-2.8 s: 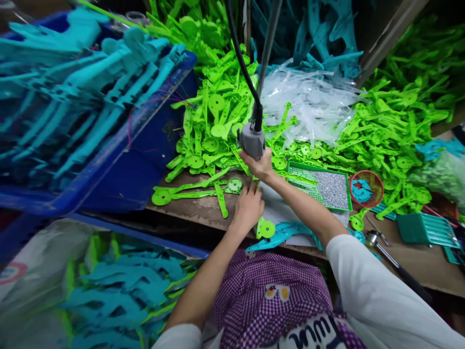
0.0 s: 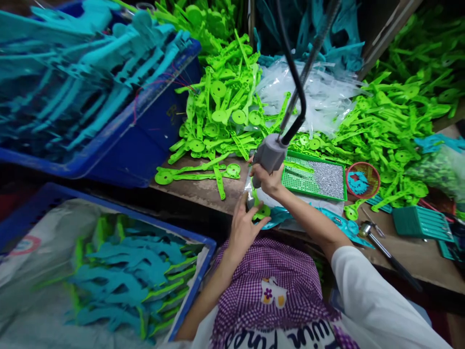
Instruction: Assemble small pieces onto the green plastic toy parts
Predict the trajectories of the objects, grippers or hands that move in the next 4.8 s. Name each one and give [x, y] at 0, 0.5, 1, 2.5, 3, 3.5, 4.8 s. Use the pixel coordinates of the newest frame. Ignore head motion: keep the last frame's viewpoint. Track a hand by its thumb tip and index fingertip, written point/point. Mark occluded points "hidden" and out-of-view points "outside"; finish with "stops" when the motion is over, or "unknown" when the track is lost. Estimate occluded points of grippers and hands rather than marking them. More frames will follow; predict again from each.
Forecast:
grey electric screwdriver: [267, 162] [252, 166] [335, 154] [286, 187] [253, 194] [335, 174] [317, 74]
green plastic arm with disc: [256, 202] [259, 205] [257, 194] hidden hidden [256, 189] [259, 192]
right hand: [248, 165]/[252, 171] [233, 176]/[245, 175] [322, 152]/[316, 154] [259, 201]/[256, 191] [234, 213]/[241, 205] [289, 183]/[282, 174] [253, 227]/[256, 202]

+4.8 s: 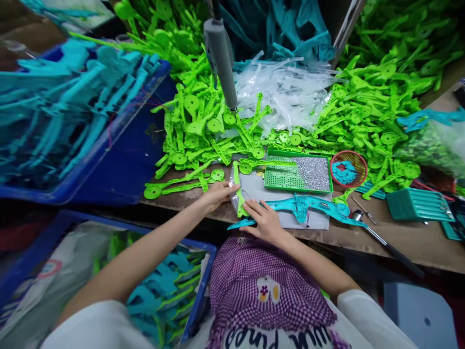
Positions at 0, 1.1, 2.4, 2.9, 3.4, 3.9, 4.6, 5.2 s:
teal toy bow body: [300, 207] [287, 212] [287, 211] [290, 210] [302, 211] [293, 207] [286, 211] [286, 211]
left hand: [245, 186]/[240, 186] [231, 181]/[228, 174] [272, 211]/[275, 203] [283, 213]/[282, 198] [299, 218]/[307, 209] [297, 218]/[296, 221] [344, 190]/[334, 193] [322, 201]/[328, 189]
right hand: [240, 230]/[241, 205] [227, 221]/[230, 201] [347, 197]/[343, 189] [306, 201]/[302, 197] [347, 225]/[337, 221] [408, 252]/[401, 240] [429, 219]/[447, 207] [361, 225]/[354, 221]

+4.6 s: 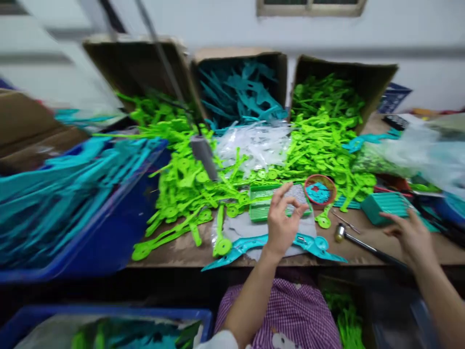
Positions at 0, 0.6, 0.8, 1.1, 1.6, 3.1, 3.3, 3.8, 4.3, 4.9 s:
teal toy bow body: [275, 242] [275, 242] [272, 239] [277, 237] [276, 235] [291, 231] [288, 232] [271, 235] stops
green plastic arm with disc: hidden hidden hidden hidden hidden [353, 190] [354, 203] [338, 249] [312, 250] [325, 243]
left hand: [303, 207]/[298, 210] [305, 222]/[307, 210] [306, 222]/[308, 217] [295, 247]/[301, 245] [294, 248]/[301, 245] [311, 209]/[311, 203] [319, 234]/[325, 226] [313, 244]/[309, 242] [297, 243]/[287, 244] [298, 241]/[295, 240]
right hand: [387, 215]/[401, 202] [342, 236]/[336, 234] [321, 238]/[312, 241] [350, 207]/[339, 208] [385, 211]/[373, 216] [351, 200]/[349, 203] [358, 220]/[353, 220] [376, 260]/[377, 238] [370, 249]/[364, 240] [329, 243]/[323, 238]

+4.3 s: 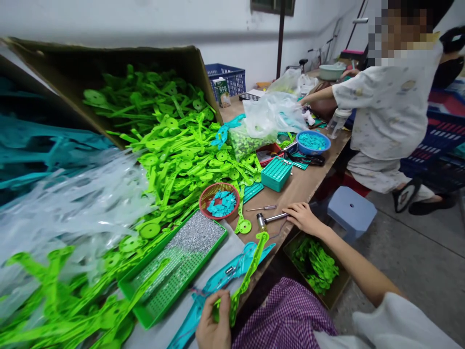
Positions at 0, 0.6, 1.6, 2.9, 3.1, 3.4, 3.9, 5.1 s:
green plastic arm with disc: [248, 273] [248, 264] [276, 203] [250, 226] stops
left hand: [225, 295]/[222, 296] [221, 297]/[223, 291] [215, 253]/[211, 255] [221, 257]/[218, 259] [222, 257]/[219, 259] [224, 240]/[223, 241] [247, 250]/[249, 248] [247, 251]/[250, 248]
right hand: [287, 216]/[281, 212] [246, 271]/[243, 263] [273, 215]/[272, 213] [243, 245]/[249, 233] [242, 245]/[248, 234] [242, 241]/[252, 233] [246, 236]/[260, 235] [263, 202]/[251, 208]

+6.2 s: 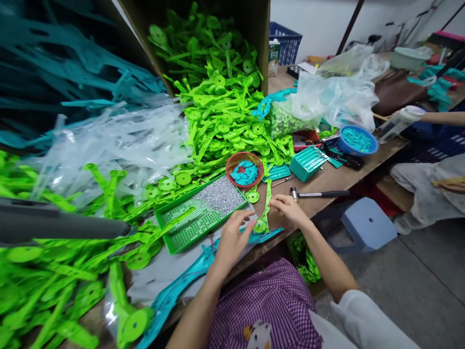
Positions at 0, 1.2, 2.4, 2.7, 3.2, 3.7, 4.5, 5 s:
left hand: [256, 219]/[258, 214] [271, 222]/[267, 223] [268, 208]/[266, 194] [268, 210]/[268, 197] [268, 211]/[269, 197] [268, 210]/[265, 192] stops
right hand: [269, 201]/[271, 207] [267, 218]/[268, 219] [270, 192]/[269, 193] [270, 193]/[269, 193] [269, 194]/[271, 195] [269, 192]/[270, 195] stops

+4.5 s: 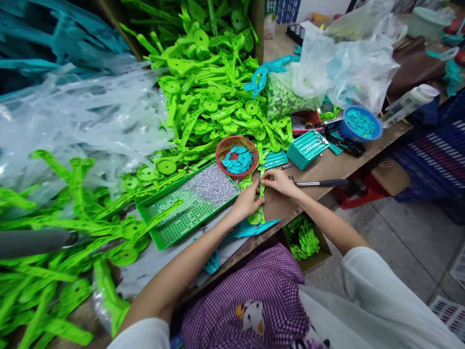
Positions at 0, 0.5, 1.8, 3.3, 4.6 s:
left hand: [263, 200]/[261, 179] [263, 201]/[259, 178] [264, 200]/[260, 184] [263, 201]/[261, 185] [257, 194]/[262, 191]

